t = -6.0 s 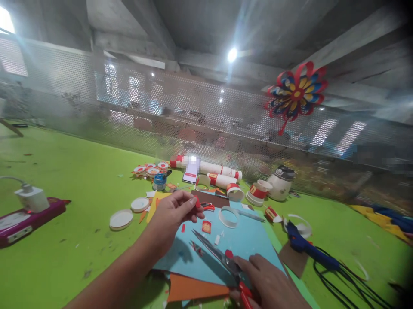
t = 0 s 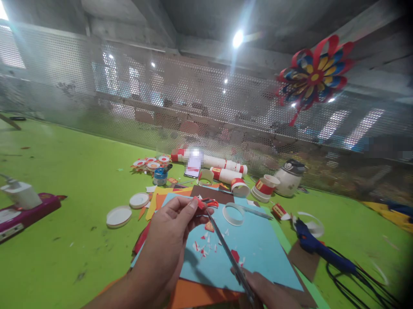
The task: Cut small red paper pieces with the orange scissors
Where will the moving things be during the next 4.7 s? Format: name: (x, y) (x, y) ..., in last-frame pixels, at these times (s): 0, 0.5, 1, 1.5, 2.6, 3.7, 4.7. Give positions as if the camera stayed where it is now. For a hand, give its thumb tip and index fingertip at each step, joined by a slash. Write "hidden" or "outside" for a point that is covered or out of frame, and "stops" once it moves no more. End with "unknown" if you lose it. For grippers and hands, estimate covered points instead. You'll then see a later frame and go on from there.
orange-handled scissors: hidden hidden hidden (276, 288) (276, 292) (273, 242) (265, 259)
small red paper piece: (201, 205) (204, 206) (207, 212) (207, 216) hidden hidden (209, 210)
left hand: (203, 200)/(204, 207) (205, 201)/(204, 209) (209, 206)/(207, 215) (210, 210)/(201, 212) (180, 222)/(182, 226) (221, 240)/(221, 247) (212, 208)/(209, 204)

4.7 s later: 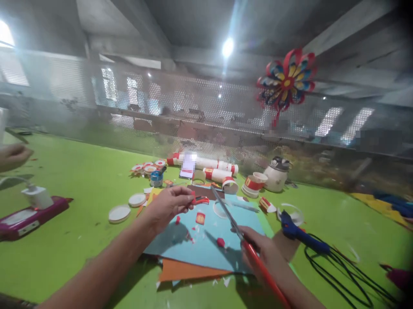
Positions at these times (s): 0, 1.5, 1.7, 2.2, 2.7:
orange-handled scissors: (244, 241) (227, 253) stops
small red paper piece: (194, 201) (190, 194) (187, 191) (190, 193) (190, 193)
left hand: (196, 199)/(194, 197) (193, 192)/(191, 193) (189, 189)/(186, 190) (191, 191)/(188, 191) (191, 190)/(189, 193)
right hand: (245, 249)/(232, 237) (218, 264)/(216, 247) (218, 262)/(216, 247) (217, 263)/(216, 255) (220, 263)/(215, 248)

